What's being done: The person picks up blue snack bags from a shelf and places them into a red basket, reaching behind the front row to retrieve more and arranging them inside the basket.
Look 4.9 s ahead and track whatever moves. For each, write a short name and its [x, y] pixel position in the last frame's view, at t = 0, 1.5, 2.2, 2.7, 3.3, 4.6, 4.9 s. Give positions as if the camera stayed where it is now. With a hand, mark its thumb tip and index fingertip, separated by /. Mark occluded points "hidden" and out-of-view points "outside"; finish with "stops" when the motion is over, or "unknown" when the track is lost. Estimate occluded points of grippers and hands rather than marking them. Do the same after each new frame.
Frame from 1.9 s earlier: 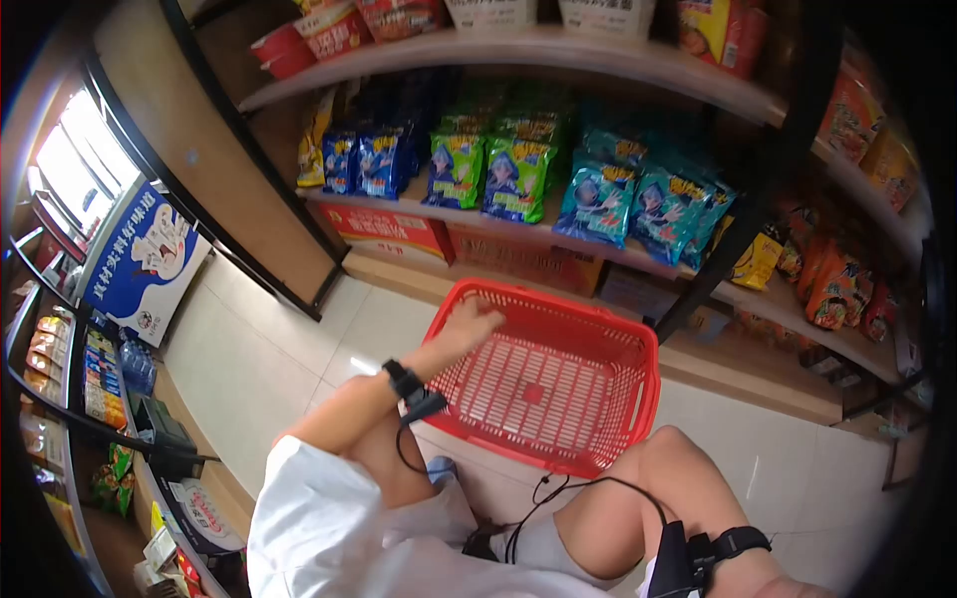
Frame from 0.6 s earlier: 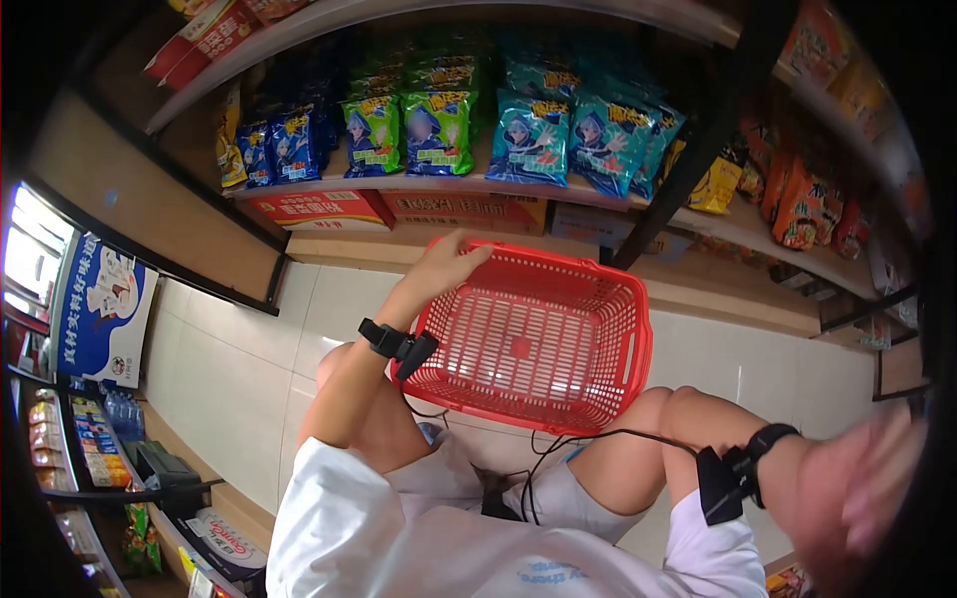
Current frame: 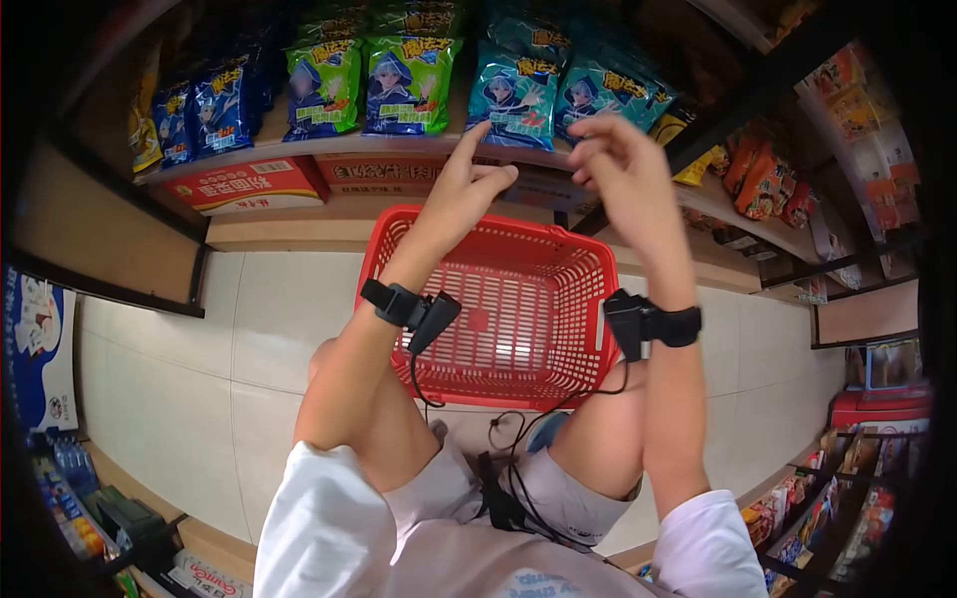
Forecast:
teal snack bag: [513, 100] [534, 112] [544, 175] [550, 286] [531, 296] [531, 308] [531, 308]
left hand: [505, 167]/[485, 127] [498, 138]/[490, 122] [537, 179]/[518, 153] [533, 289]/[529, 262] [509, 286]/[509, 285] [568, 146]/[569, 141] [564, 118]/[553, 97]
right hand: [583, 148]/[575, 132] [579, 161]/[580, 139] [570, 214]/[569, 188] [570, 283]/[572, 298] [542, 293]/[545, 293] [610, 189]/[621, 166] [605, 168]/[622, 140]

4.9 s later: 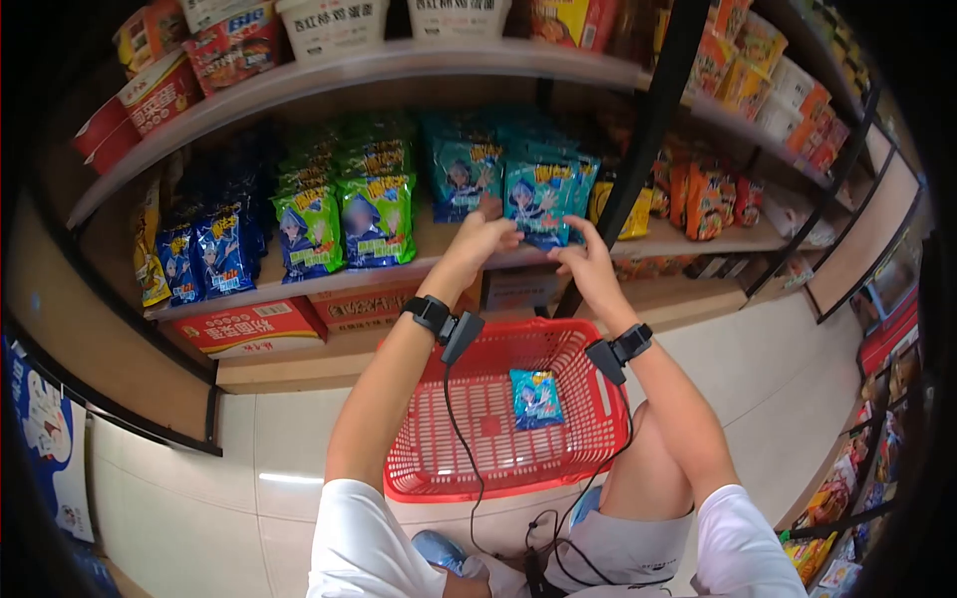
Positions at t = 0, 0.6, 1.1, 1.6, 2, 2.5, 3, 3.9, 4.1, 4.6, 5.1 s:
teal snack bag: [538, 200] [534, 198] [549, 329] [539, 388] [541, 394] stops
teal snack bag: hidden hidden [555, 193] [555, 193] [555, 193] [555, 193] [555, 193] [556, 190] [557, 191] [543, 191] [547, 281]
left hand: [511, 220]/[500, 204] [509, 213]/[496, 200] [539, 329]/[525, 334] [524, 387]/[521, 391] [543, 390]/[546, 390] [522, 389]/[525, 393] [545, 355]/[546, 362] [526, 214]/[516, 200] [527, 210]/[519, 197] [530, 211]/[518, 204] [537, 280]/[518, 277]
right hand: [557, 251]/[565, 221] [566, 256]/[568, 226] [578, 329]/[573, 342] [556, 379]/[557, 395] [552, 389]/[546, 394] [542, 389]/[543, 388] [532, 357]/[525, 359] [553, 236]/[565, 216] [558, 232]/[568, 211] [562, 236]/[568, 209] [577, 289]/[574, 278]

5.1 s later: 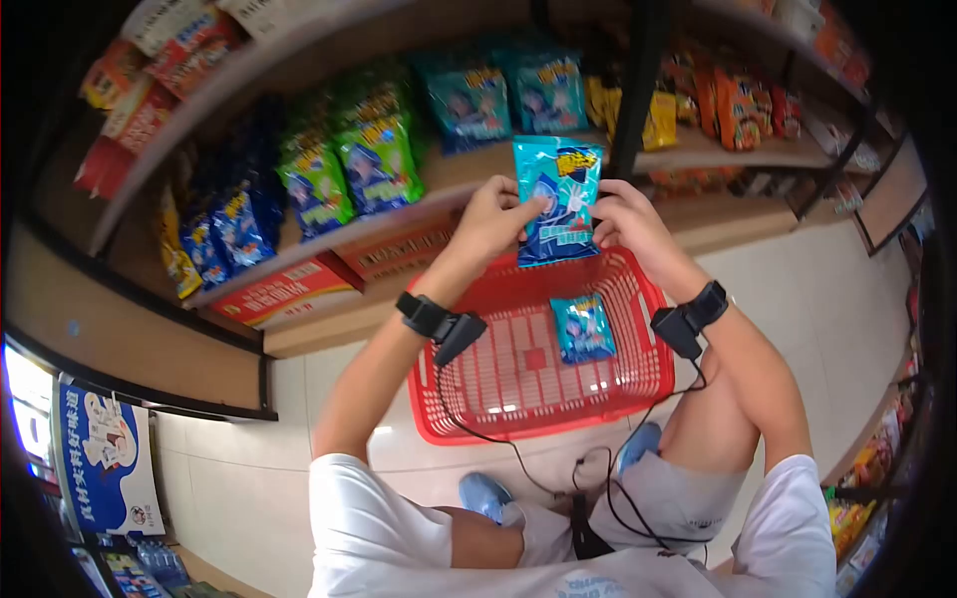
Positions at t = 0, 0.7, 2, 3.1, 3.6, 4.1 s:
teal snack bag: [558, 199] [591, 319] [592, 336] [592, 336] [592, 336] hidden
teal snack bag: [549, 93] [549, 93] [552, 91] [585, 304] [589, 315] [591, 325]
left hand: [548, 199]/[530, 198] [577, 323]/[575, 325] [532, 123]/[514, 107] [577, 307]/[571, 310] [583, 320]/[572, 312] [493, 130]/[479, 125]
right hand: [595, 206]/[593, 194] [594, 308]/[597, 314] [561, 122]/[573, 101] [597, 299]/[600, 314] [587, 306]/[594, 307] [540, 170]/[538, 167]

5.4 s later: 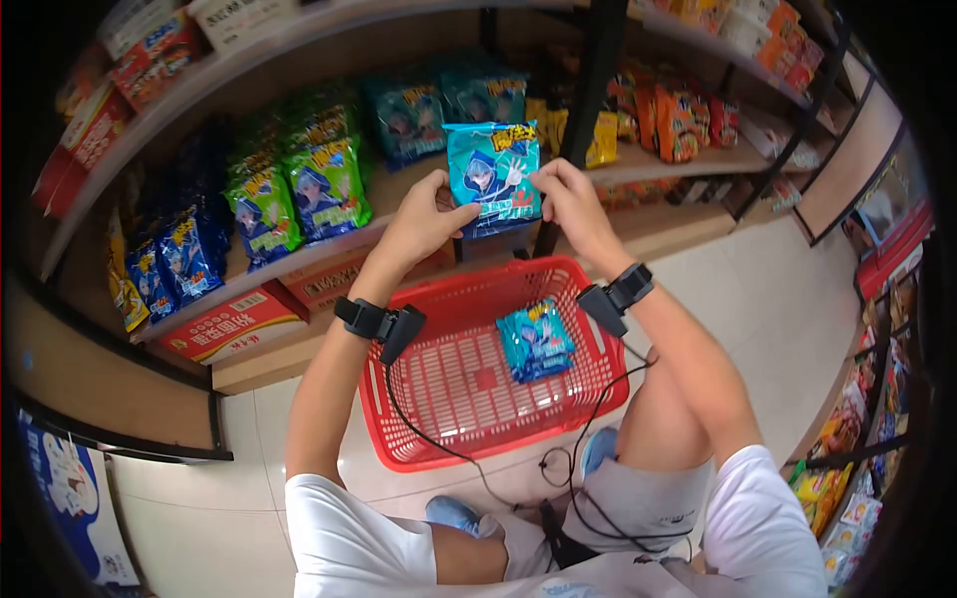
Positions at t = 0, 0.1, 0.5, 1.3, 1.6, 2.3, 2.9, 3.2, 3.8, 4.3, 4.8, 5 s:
teal snack bag: [495, 178] [507, 202] [540, 304] [538, 331] [541, 338] [541, 338] [541, 338] [541, 338] [541, 338] hidden hidden hidden
teal snack bag: [487, 99] [487, 99] [487, 99] [487, 99] [487, 99] [490, 105] [470, 117] [505, 203] [533, 312] [539, 330] stops
left hand: [481, 207]/[468, 193] [496, 231]/[483, 216] [537, 318]/[534, 316] [538, 328]/[534, 328] [523, 243]/[521, 251] [469, 132]/[455, 122] [467, 135]/[459, 136] [492, 183]/[495, 197] [520, 314]/[528, 327] [517, 309]/[518, 315] [448, 174]/[452, 172] [440, 168]/[444, 169]
right hand: [533, 178]/[536, 188] [543, 196]/[546, 209] [561, 293]/[565, 307] [543, 319]/[549, 316] [508, 227]/[507, 229] [503, 137]/[502, 125] [510, 144]/[512, 129] [548, 194]/[559, 191] [554, 314]/[558, 307] [549, 307]/[553, 308] [491, 172]/[489, 167] [482, 160]/[479, 154]

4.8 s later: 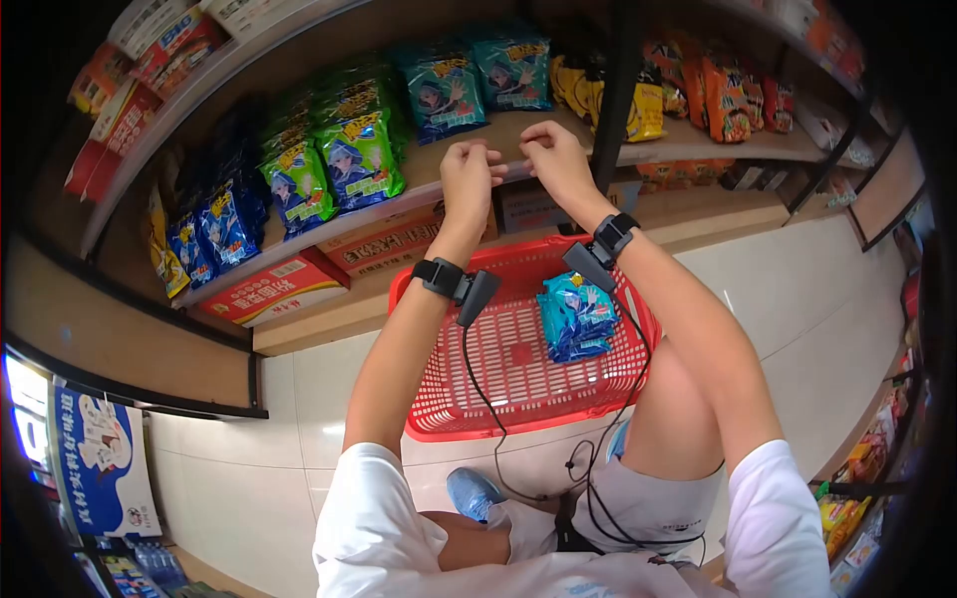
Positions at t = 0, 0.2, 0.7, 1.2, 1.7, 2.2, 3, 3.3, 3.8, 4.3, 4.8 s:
teal snack bag: [446, 96] [446, 96] [446, 96] [447, 93] [454, 113] [443, 101] [453, 110] [522, 131] [593, 295] [584, 296] [583, 298]
left hand: [479, 145]/[485, 144] [471, 140]/[477, 140] [453, 123]/[425, 109] [452, 118]/[411, 107] [467, 132]/[442, 127] [464, 125]/[430, 126] [446, 131]/[448, 132] [505, 154]/[510, 155] [580, 314]/[577, 305] [561, 303]/[554, 277] [570, 283]/[563, 270]
right hand: [525, 144]/[524, 139] [516, 131]/[514, 125] [488, 139]/[483, 114] [488, 118]/[487, 106] [503, 128]/[508, 106] [500, 131]/[499, 103] [536, 101]/[544, 72] [558, 109]/[560, 111] [607, 282]/[609, 274] [596, 289]/[601, 262] [589, 285]/[591, 271]

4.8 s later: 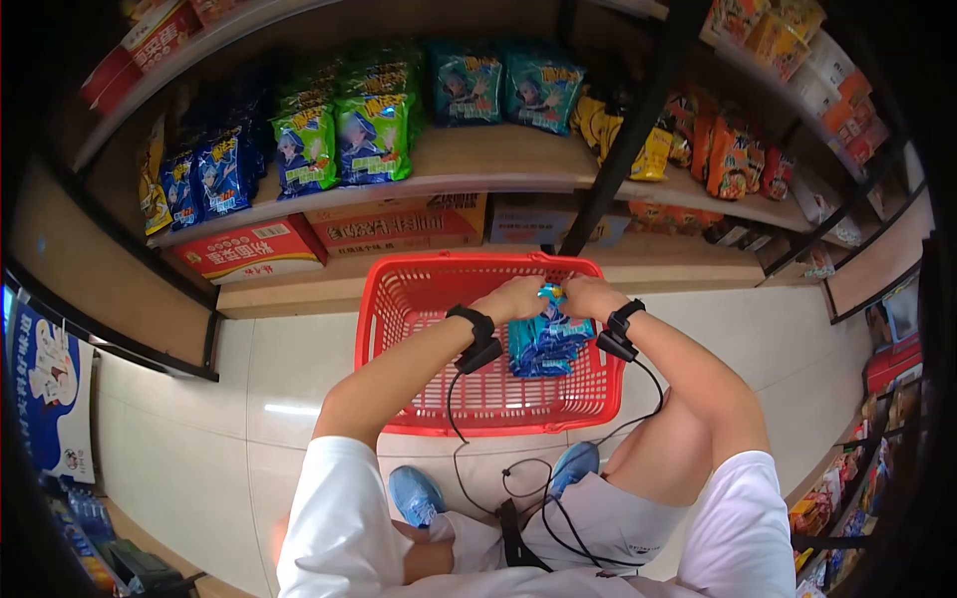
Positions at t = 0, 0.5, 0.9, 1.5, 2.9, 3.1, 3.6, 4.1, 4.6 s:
teal snack bag: [541, 94] [541, 94] [545, 94] [552, 99] [555, 315] stops
teal snack bag: [467, 87] [467, 87] [467, 87] [467, 87] [467, 87] [467, 87] [467, 87] [467, 91] [483, 108]
left hand: [547, 300]/[542, 286] [528, 121]/[526, 112] [518, 99]/[498, 79] [521, 91]/[506, 82] [542, 323]/[533, 327] [547, 327]/[536, 328] [539, 203]/[529, 199] [458, 103]/[442, 99] [468, 116]/[453, 100]
right hand: [564, 305]/[568, 293] [543, 166]/[546, 156] [549, 102]/[561, 97] [560, 105]/[573, 95] [558, 324]/[553, 296] [551, 326]/[550, 299] [539, 204]/[539, 194] [476, 124]/[491, 110] [494, 117]/[495, 113]

